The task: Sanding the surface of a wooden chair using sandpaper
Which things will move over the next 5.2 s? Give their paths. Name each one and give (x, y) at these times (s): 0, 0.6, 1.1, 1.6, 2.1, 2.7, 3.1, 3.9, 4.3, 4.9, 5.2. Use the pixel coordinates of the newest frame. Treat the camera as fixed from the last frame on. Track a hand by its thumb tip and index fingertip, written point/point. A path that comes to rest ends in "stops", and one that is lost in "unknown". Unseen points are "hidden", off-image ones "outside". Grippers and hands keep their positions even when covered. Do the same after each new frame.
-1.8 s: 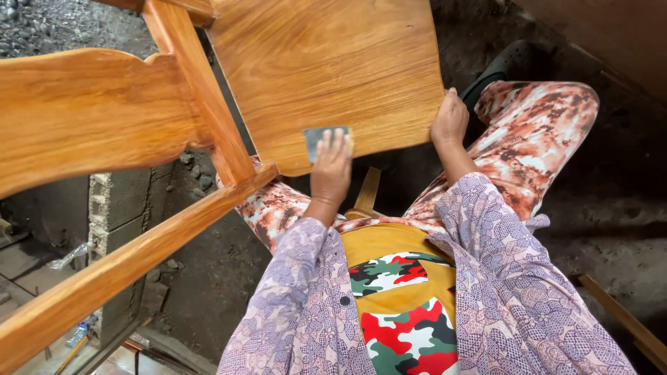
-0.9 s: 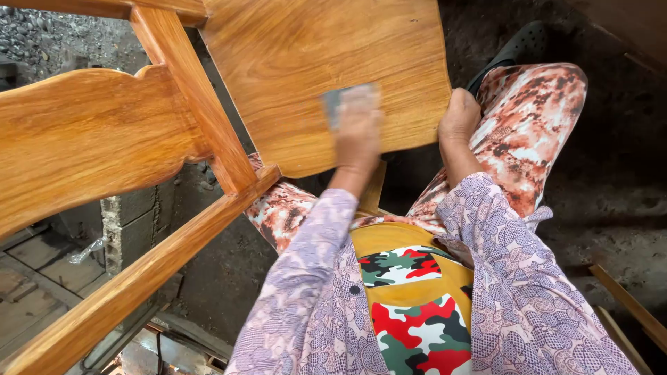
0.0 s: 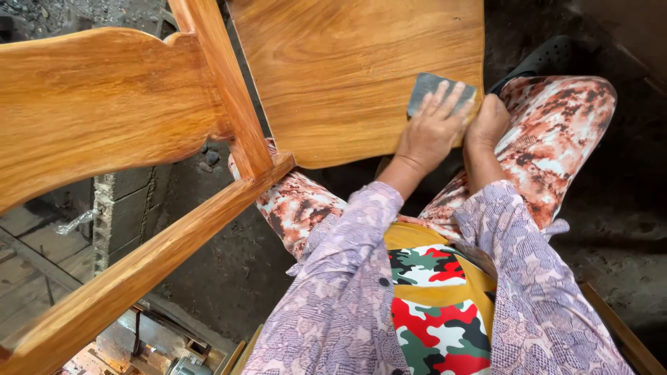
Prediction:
gray sandpaper pad: (441, 98) (295, 83) (315, 89) (432, 116) (344, 97) (274, 90) (461, 56) (334, 47) (298, 44) (456, 34) (310, 17)
left hand: (468, 121)/(474, 104) (316, 80)/(309, 69) (330, 99)/(329, 80) (435, 140)/(446, 120) (363, 107)/(366, 86) (292, 89)/(282, 71) (480, 83)/(495, 47) (359, 48)/(349, 21) (317, 55)/(320, 28) (475, 60)/(492, 26) (330, 27)/outside
right hand: (488, 98)/(479, 99) (490, 100)/(481, 105) (491, 98)/(481, 101) (489, 98)/(481, 98) (489, 97)/(481, 99) (489, 107)/(481, 116) (490, 107)/(481, 115) (489, 108)/(478, 114) (490, 108)/(483, 115) stops

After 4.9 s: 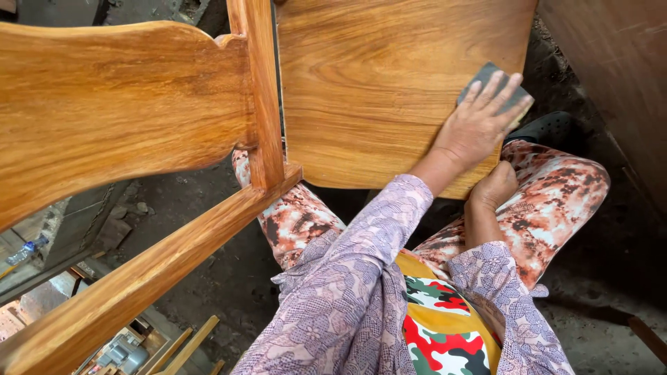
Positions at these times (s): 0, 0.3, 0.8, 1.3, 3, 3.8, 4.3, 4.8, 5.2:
gray sandpaper pad: (495, 94) (362, 40) (491, 66) (297, 21) hidden (304, 119) (369, 148) (422, 192) (319, 174)
left hand: (506, 123)/(531, 97) (379, 53)/(389, 29) (518, 98)/(528, 64) (311, 34)/(306, 9) unknown
right hand: (503, 168)/(493, 172) (502, 168)/(496, 174) (501, 168)/(492, 169) (501, 169)/(492, 170) (496, 168)/(485, 171) (487, 161)/(484, 158) (497, 178)/(493, 182) (484, 194)/(496, 186) (424, 199)/(419, 191)

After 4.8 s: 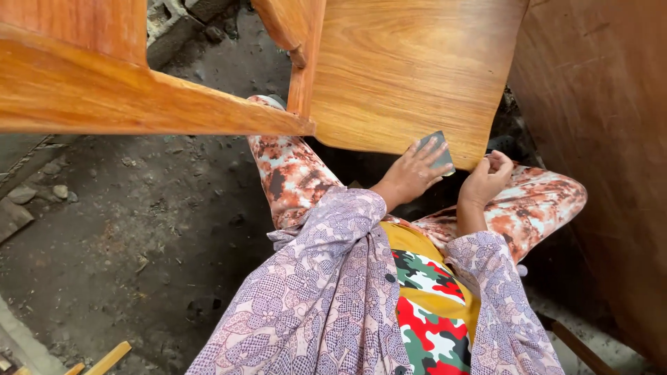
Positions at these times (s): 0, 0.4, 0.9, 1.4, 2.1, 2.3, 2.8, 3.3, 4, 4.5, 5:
gray sandpaper pad: (434, 153) (344, 123) (350, 133) (373, 133) (390, 133) (348, 132) (438, 161) (336, 134) (447, 153) (335, 108) (459, 141)
left hand: (440, 176)/(449, 166) (359, 139)/(362, 123) (351, 136)/(355, 127) (350, 130)/(363, 135) (298, 141)/(248, 114) (285, 105)/(266, 104) (294, 109)/(266, 105) (297, 110)/(239, 109) (287, 106)/(248, 100) (290, 106)/(257, 97) (288, 105)/(244, 99)
right hand: (484, 159)/(495, 152) (443, 151)/(442, 140) (380, 158)/(393, 129) (388, 126)/(378, 128) (381, 152)/(373, 131) (345, 157)/(328, 136) (430, 180)/(420, 159) (337, 161)/(319, 135) (437, 176)/(427, 151) (341, 133)/(318, 111) (448, 163)/(437, 140)

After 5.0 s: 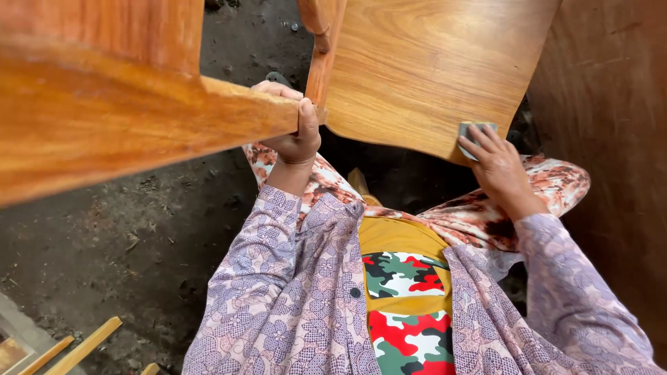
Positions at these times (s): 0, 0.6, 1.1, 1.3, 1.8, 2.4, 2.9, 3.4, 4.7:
gray sandpaper pad: (477, 140) (342, 88) (346, 87) (426, 98) (492, 111) (399, 112) (496, 124) (406, 139) (406, 156)
left hand: (307, 97)/(260, 89) (308, 109)/(276, 92) (297, 103)/(256, 91) (302, 103)/(259, 89) (300, 104)/(257, 90) (300, 103)/(253, 88) (299, 101)/(246, 90) (298, 100)/(253, 89) (411, 147)/(411, 131)
right hand: (464, 161)/(454, 138) (338, 119)/(321, 92) (345, 116)/(328, 93) (420, 126)/(408, 101) (463, 124)/(478, 95) (381, 124)/(384, 99) (470, 130)/(482, 108) (389, 160)/(384, 136) (450, 142)/(450, 135)

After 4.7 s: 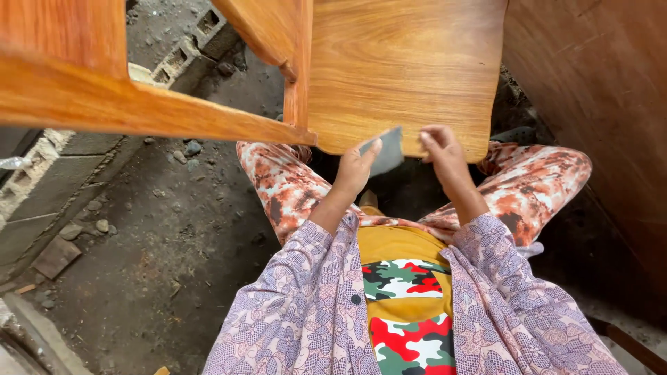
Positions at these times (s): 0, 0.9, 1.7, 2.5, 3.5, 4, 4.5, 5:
gray sandpaper pad: (382, 152) (479, 88) (445, 87) (482, 57) (475, 16) outside outside outside
left hand: (384, 142)/(383, 129) (485, 112)/(494, 89) (452, 108)/(457, 87) (477, 78)/(495, 54) (459, 45)/(485, 19) (391, 5)/outside outside (363, 6)/outside
right hand: (424, 134)/(425, 129) (492, 131)/(480, 132) (492, 128)/(480, 131) (492, 132)/(478, 132) (491, 136)/(477, 137) stops

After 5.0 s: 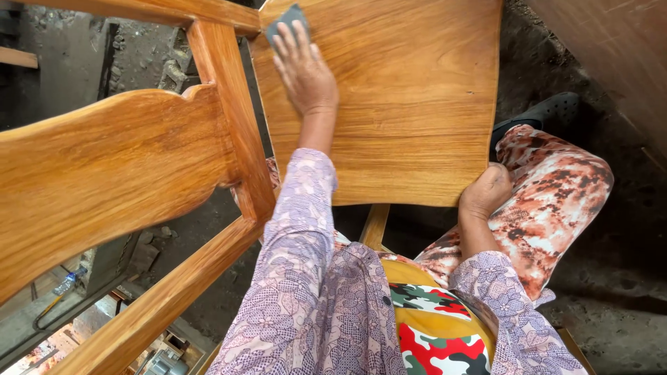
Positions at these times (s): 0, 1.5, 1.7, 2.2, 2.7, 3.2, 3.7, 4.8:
gray sandpaper pad: (288, 29) (350, 120) (286, 149) (400, 167) (313, 184) (413, 188) (362, 201) (361, 247)
left hand: (315, 48)/(296, 22) (364, 141)/(362, 119) (310, 157)/(295, 140) (403, 189)/(404, 169) (332, 193)/(319, 172) (421, 211)/(430, 195) (373, 217)/(375, 198) (340, 232)/(354, 224)
right hand: (495, 173)/(482, 168) (499, 160)/(491, 164) (498, 161)/(489, 165) (498, 158)/(483, 158) (513, 153)/(492, 148) (528, 164)/(507, 154) (505, 152)/(488, 145) (396, 249)/(370, 237)

